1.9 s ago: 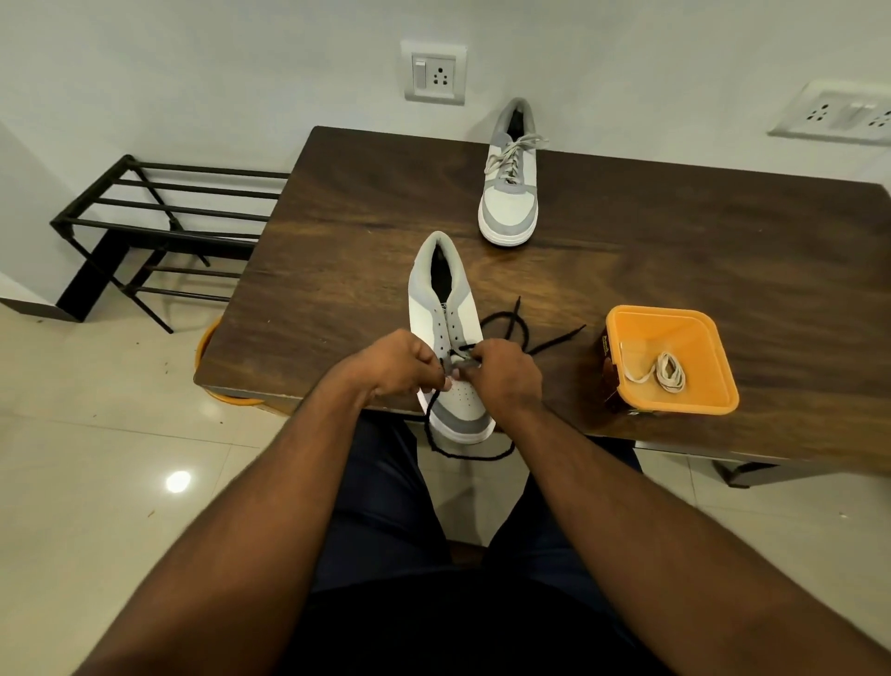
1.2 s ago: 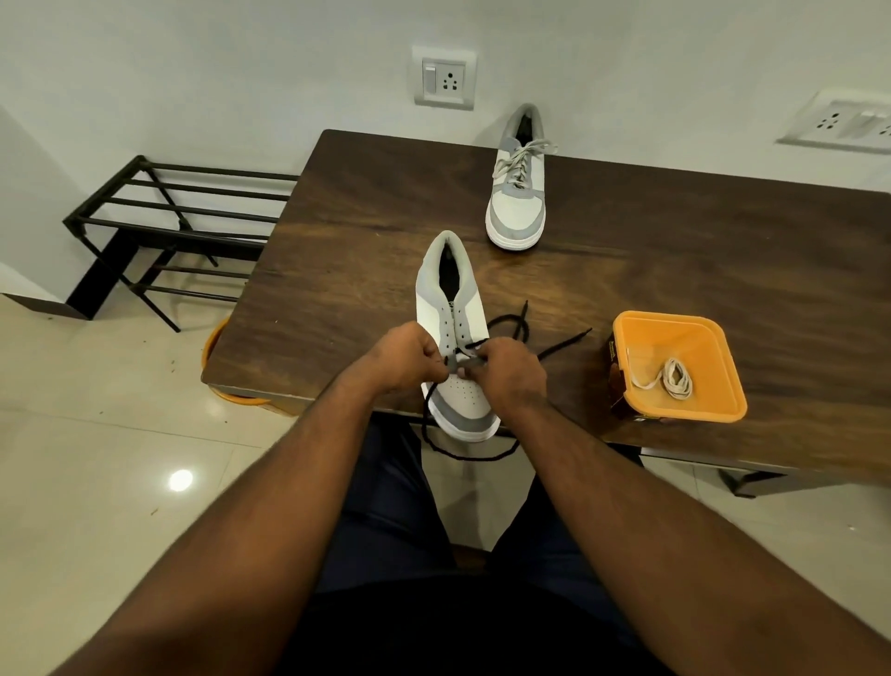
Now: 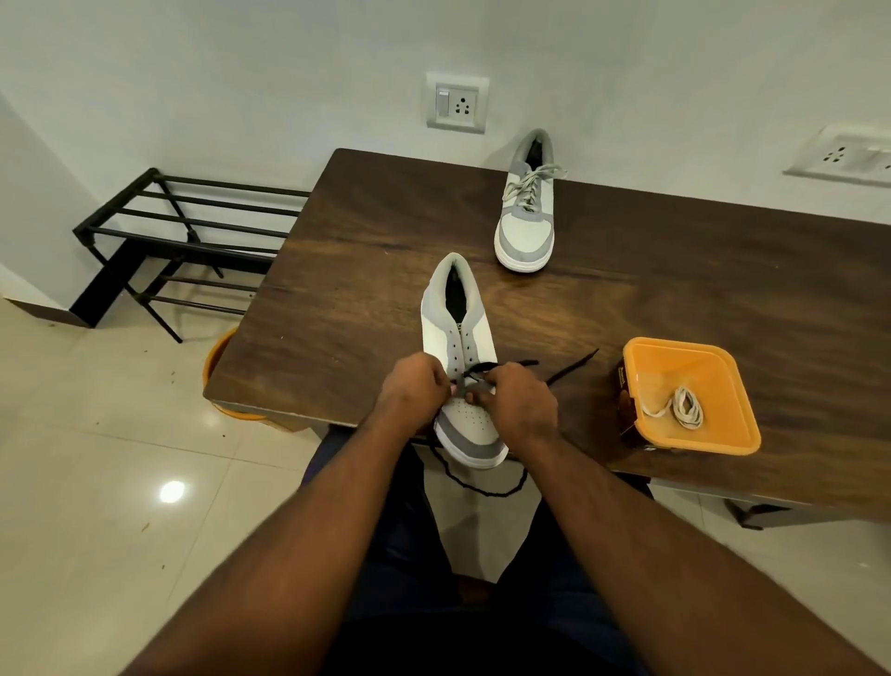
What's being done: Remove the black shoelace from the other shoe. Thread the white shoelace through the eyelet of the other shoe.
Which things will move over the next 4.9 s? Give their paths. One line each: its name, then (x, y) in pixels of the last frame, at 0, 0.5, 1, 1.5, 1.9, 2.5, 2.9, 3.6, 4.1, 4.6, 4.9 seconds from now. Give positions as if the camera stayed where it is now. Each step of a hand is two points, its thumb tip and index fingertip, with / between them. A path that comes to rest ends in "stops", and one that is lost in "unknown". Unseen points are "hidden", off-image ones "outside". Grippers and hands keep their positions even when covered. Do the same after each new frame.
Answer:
black shoelace: (466, 485) (433, 455) (438, 421) (442, 466) (450, 453) (443, 438) (432, 325) (463, 114) (243, 212) (95, 162) (102, 191)
left hand: (453, 389)/(443, 397) (453, 363)/(423, 379) (442, 427)/(424, 433) (461, 418)/(448, 423) (445, 466)/(441, 470) (459, 362)/(459, 374) (365, 100)/(377, 122) (430, 171)/(443, 225) outside (65, 56)/(87, 113) (92, 142)/(112, 174)
right hand: (470, 389)/(484, 387) (462, 392)/(480, 391) (466, 395)/(483, 389) (473, 390)/(486, 385) (468, 395)/(483, 385) (475, 377)/(468, 379) (468, 379)/(448, 394) (513, 3)/outside (271, 256)/(250, 261) (161, 148)/(161, 148) (130, 149)/(132, 141)

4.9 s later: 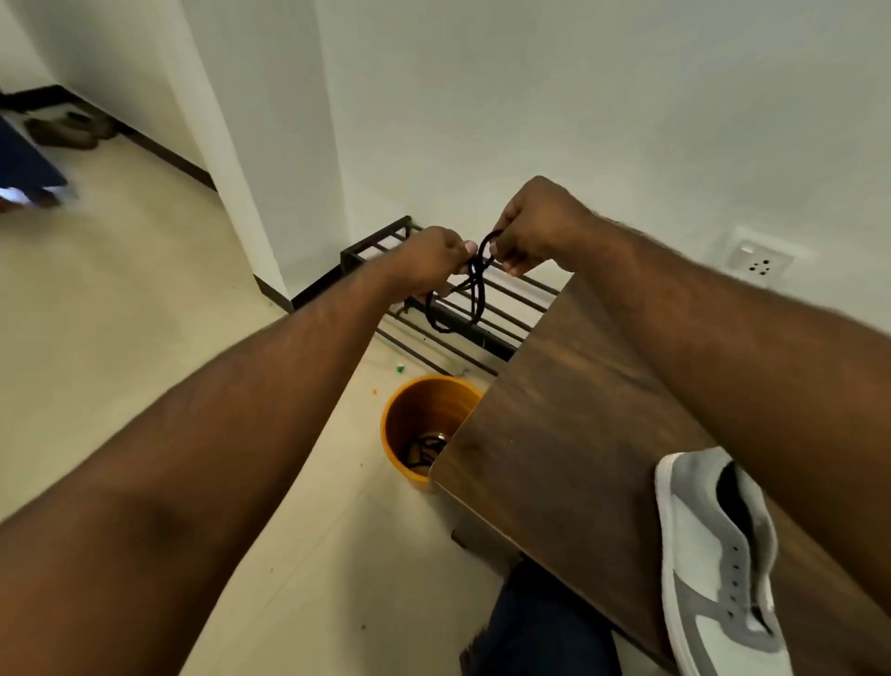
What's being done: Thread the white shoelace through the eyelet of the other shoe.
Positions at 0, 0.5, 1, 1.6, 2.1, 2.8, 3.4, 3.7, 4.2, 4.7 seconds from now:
black shoelace: (471, 290) (437, 363) (430, 435) hidden hidden hidden hidden hidden hidden hidden
left hand: (474, 243)/(468, 268) (442, 339)/(433, 354) (448, 377)/(453, 367) (734, 492)/(731, 452) outside outside outside (832, 648)/(809, 650) (720, 599)/(718, 551) outside/(746, 674)
right hand: (502, 258)/(503, 250) (454, 351)/(448, 345) (468, 372)/(463, 363) (818, 509)/(814, 491) outside outside outside (851, 658)/(860, 663) outside/(864, 674) outside

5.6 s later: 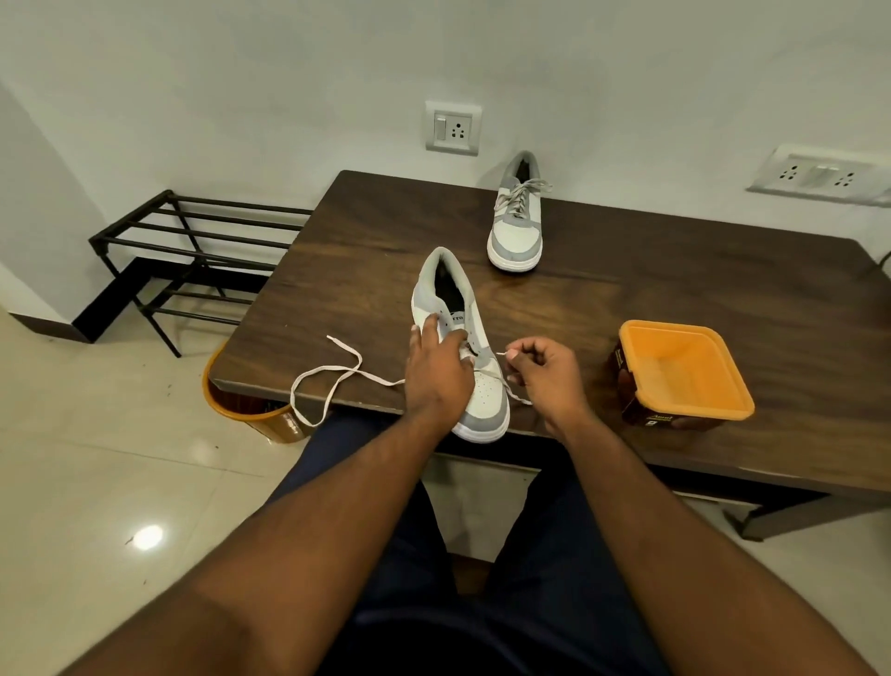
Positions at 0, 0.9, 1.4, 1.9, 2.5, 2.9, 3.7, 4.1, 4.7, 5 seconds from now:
white shoelace: (383, 382) (386, 418) (378, 411) (378, 410) (458, 432) (458, 349) (469, 424) (459, 296) (462, 436) (452, 446)
white and grey sneaker: (462, 344) (484, 386) (484, 387) (484, 387) (482, 389) stops
left hand: (463, 355)/(463, 331) (484, 407)/(499, 394) (491, 400)/(496, 391) (497, 401)/(494, 396) (425, 363)/(436, 356) (372, 262)/(382, 256) (458, 373)/(456, 381) (417, 185)/(421, 192) (430, 401)/(426, 409) (434, 425)/(414, 453)
right hand: (511, 354)/(507, 353) (512, 401)/(517, 389) (510, 397)/(512, 399) (504, 408)/(510, 407) (490, 400)/(512, 402) (491, 396)/(504, 395) (488, 396)/(496, 398) (489, 396)/(497, 401) (492, 390)/(500, 399) (495, 391)/(501, 402)

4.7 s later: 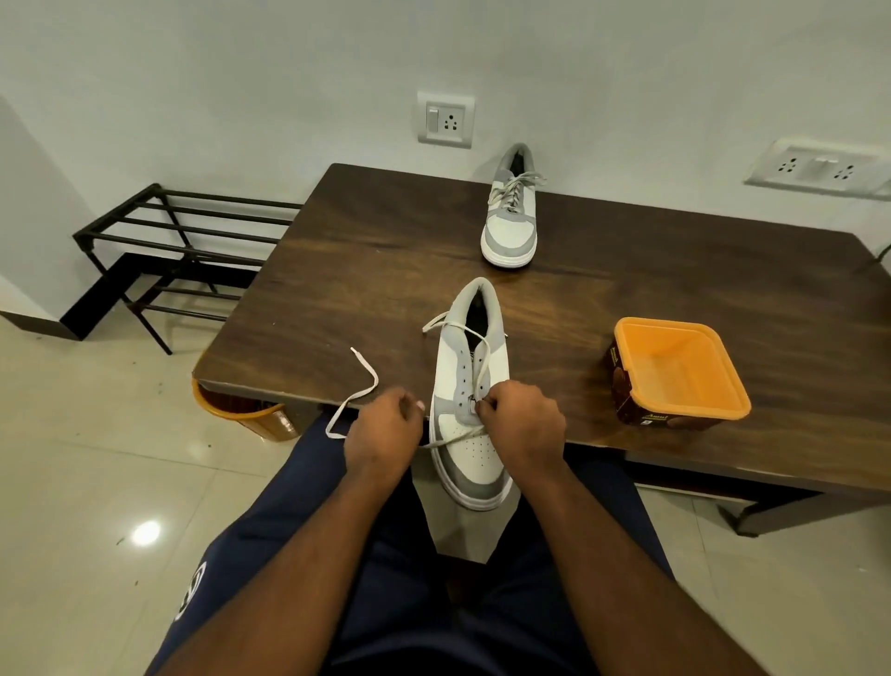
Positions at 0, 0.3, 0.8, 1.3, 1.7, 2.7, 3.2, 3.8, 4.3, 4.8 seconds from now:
white shoelace: (452, 438) (443, 448) (465, 404) (468, 397) (461, 396) (465, 408) (466, 410) (463, 413) (467, 400) (476, 390)
left hand: (420, 402)/(416, 410) (424, 426)/(404, 455) (450, 366)/(443, 320) (437, 388)/(434, 369) (409, 393)/(407, 379) (448, 405)/(447, 407) (445, 406)/(442, 415) (456, 403)/(446, 401) (474, 369)/(452, 362) (465, 376)/(459, 379)
right hand: (484, 391)/(492, 400) (487, 392)/(493, 402) (453, 394)/(444, 348) (496, 390)/(490, 388) (497, 393)/(491, 387) (473, 395)/(472, 388) (472, 400)/(466, 391) (472, 403)/(465, 392) (472, 407)/(470, 414) (517, 339)/(516, 329)

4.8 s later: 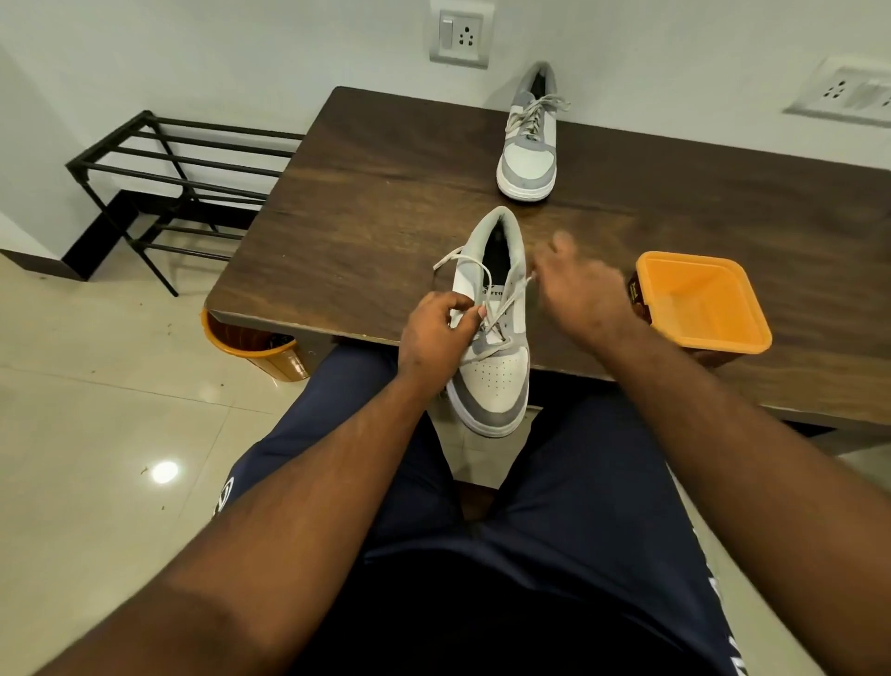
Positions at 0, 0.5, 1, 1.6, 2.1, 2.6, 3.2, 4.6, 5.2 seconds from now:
white shoelace: (494, 319) (489, 332) (501, 305) (489, 323) (492, 307) (498, 299) (508, 295) (492, 302) (494, 300)
white and grey sneaker: (490, 321) (490, 321) (491, 321) (491, 321) (492, 319) (493, 312) (489, 302) stops
left hand: (483, 305)/(476, 309) (478, 304)/(472, 313) (476, 307)/(456, 262) (473, 307)/(449, 270) (516, 350)/(466, 294) (508, 335)/(458, 299) (514, 336)/(484, 283) (466, 303)/(465, 283) (486, 296)/(490, 302)
right hand: (539, 266)/(538, 256) (494, 320)/(486, 311) (548, 233)/(549, 230) (492, 313)/(489, 310) (511, 275)/(509, 273) (515, 263)/(516, 270) (551, 262)/(561, 269) (534, 302)/(528, 292) (518, 288)/(523, 293)

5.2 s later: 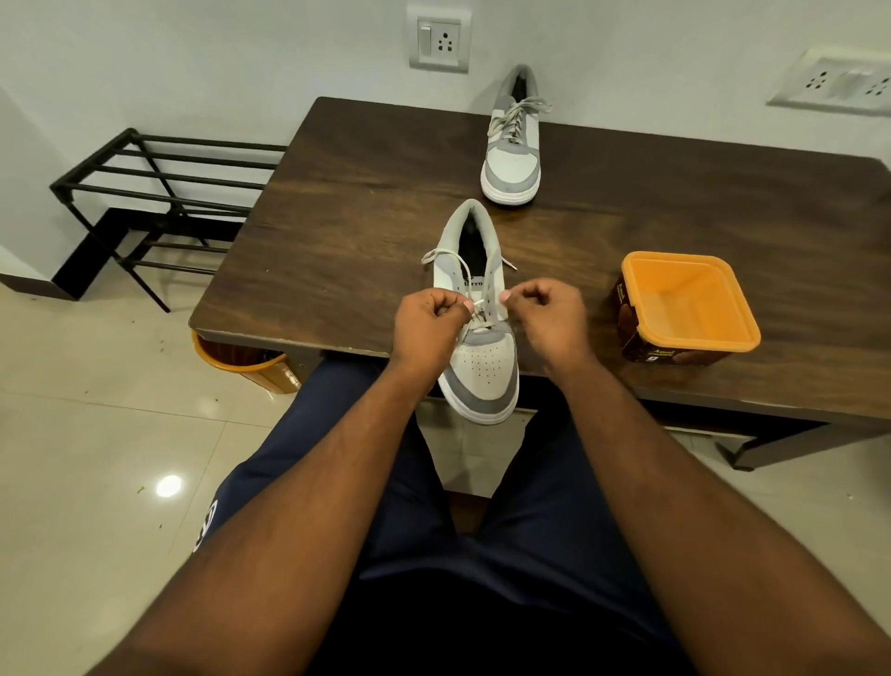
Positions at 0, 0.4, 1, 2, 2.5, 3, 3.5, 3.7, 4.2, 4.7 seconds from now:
white shoelace: (477, 309) (487, 312) (493, 312) (499, 309) (492, 317) (500, 304) (491, 316) (491, 316) (503, 314) (475, 321)
left hand: (468, 305)/(473, 312) (478, 305)/(483, 315) (484, 309)/(493, 319) (504, 333)/(479, 305) (500, 332)/(475, 307) (502, 331)/(473, 304) (500, 335)/(472, 307) (500, 335)/(473, 308) (499, 334)/(472, 307) (488, 350)/(436, 299)
right hand: (502, 295)/(507, 300) (493, 309)/(494, 313) (500, 314)/(496, 316) (539, 278)/(530, 278) (528, 288)/(517, 317) (536, 249)/(536, 245) (497, 310)/(505, 328) (495, 311)/(499, 320) (531, 290)/(534, 279) (469, 275)/(467, 270)

